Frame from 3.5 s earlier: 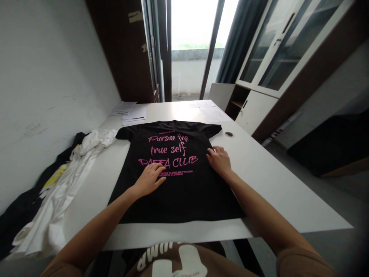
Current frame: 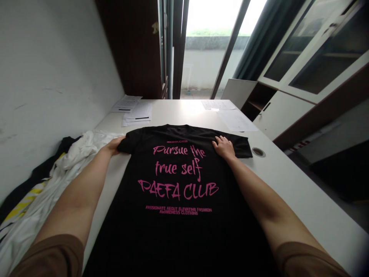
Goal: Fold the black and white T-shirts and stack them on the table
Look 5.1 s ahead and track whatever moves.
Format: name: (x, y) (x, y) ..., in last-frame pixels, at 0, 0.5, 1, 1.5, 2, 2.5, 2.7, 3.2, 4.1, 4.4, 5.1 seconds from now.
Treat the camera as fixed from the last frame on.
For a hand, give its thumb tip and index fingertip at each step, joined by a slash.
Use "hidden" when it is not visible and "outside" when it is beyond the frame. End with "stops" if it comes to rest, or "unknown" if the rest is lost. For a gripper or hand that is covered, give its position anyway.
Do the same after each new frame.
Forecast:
left hand: (130, 138)/(133, 138) (118, 133)/(112, 129) (114, 142)/(111, 136) (144, 144)/(143, 139) (140, 147)/(136, 140) (168, 171)/(168, 162) (180, 201)/(183, 187) (189, 231)/(194, 209) outside/(221, 255) outside/(227, 253) outside

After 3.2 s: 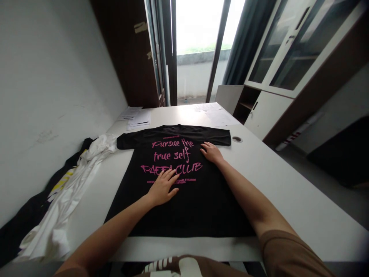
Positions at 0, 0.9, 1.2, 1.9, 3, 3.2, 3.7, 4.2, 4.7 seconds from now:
left hand: (178, 189)/(181, 176) (189, 215)/(197, 198) (195, 217)/(202, 196) (231, 243)/(237, 216) (213, 208)/(219, 191) (187, 176)/(189, 165) (166, 159)/(164, 152) (165, 163)/(166, 156) (165, 163)/(166, 156)
right hand: (201, 149)/(201, 144) (205, 150)/(204, 145) (205, 150)/(204, 145) (208, 149)/(206, 146) (208, 149)/(206, 146) (208, 150)/(206, 146) (208, 149)/(206, 146) (211, 151)/(210, 149) (211, 151)/(210, 149)

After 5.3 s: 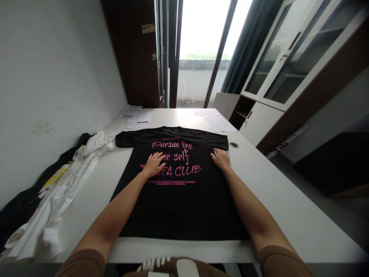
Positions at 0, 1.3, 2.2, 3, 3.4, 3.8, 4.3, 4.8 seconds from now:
black T-shirt with pink lettering: (172, 167) (171, 166) (171, 167) (163, 167) (157, 167) stops
left hand: (165, 164)/(166, 156) (239, 232)/(248, 218) (212, 216)/(216, 212) (175, 212)/(177, 207) (171, 218)/(169, 214) (166, 227)/(167, 222) (166, 231)/(162, 227) (168, 226)/(164, 223)
right hand: (212, 153)/(213, 149) (221, 142)/(222, 140) (218, 138)/(218, 134) (190, 115)/(187, 116) (168, 119)/(167, 117) (152, 132)/(156, 128) (152, 129)/(156, 125) (149, 142)/(149, 139)

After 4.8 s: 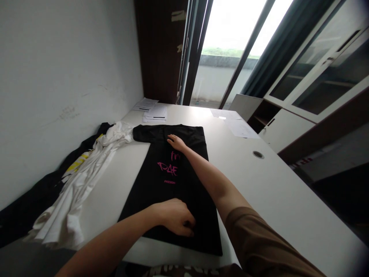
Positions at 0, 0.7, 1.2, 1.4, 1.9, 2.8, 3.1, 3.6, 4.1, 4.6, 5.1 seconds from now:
left hand: (191, 236)/(186, 232) (203, 228)/(210, 209) (205, 237)/(216, 225) (206, 237)/(216, 226) (207, 243)/(220, 230) (209, 267)/(226, 246) (209, 267)/(224, 246) (209, 257)/(221, 242) (211, 250)/(221, 241) (192, 228)/(204, 223) (137, 201)/(139, 186)
right hand: (168, 140)/(167, 136) (193, 149)/(194, 143) (192, 147)/(194, 141) (193, 151)/(194, 144) (197, 168)/(196, 158) (196, 151)/(197, 145) (197, 148)/(199, 142) (198, 167)/(198, 158) (196, 178)/(195, 167) (189, 159)/(190, 152) (152, 150)/(153, 143)

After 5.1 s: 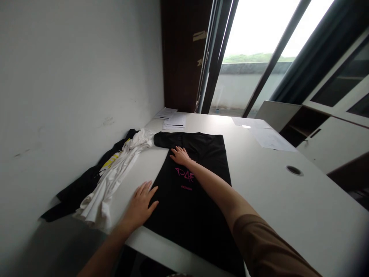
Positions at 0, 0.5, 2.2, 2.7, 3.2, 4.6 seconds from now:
black T-shirt with pink lettering: (194, 177) (193, 176) (206, 174) (207, 177) stops
left hand: (155, 201)/(158, 187) (152, 205)/(154, 205) (184, 215)/(187, 208) (214, 238)/(219, 228) (215, 240)/(219, 231) outside/(235, 240)
right hand: (170, 156)/(172, 150) (162, 146)/(163, 145) unknown

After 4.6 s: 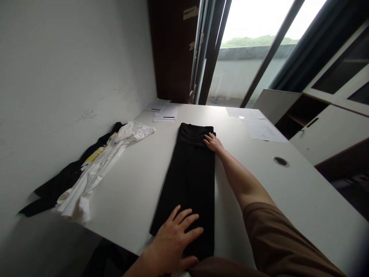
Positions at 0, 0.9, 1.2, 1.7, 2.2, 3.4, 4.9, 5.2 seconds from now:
left hand: (200, 264)/(206, 230) (194, 238)/(202, 232) (188, 230)/(198, 228) (197, 162)/(199, 164) (202, 144)/(202, 140) (206, 150)/(206, 142) (206, 156)/(208, 147) (207, 156)/(208, 146)
right hand: (204, 140)/(205, 135) (203, 149)/(201, 142) (198, 144)/(199, 138) (204, 143)/(203, 141) (208, 128)/(208, 129) (205, 120)/(205, 119) (206, 131)/(207, 125) (208, 129)/(209, 125)

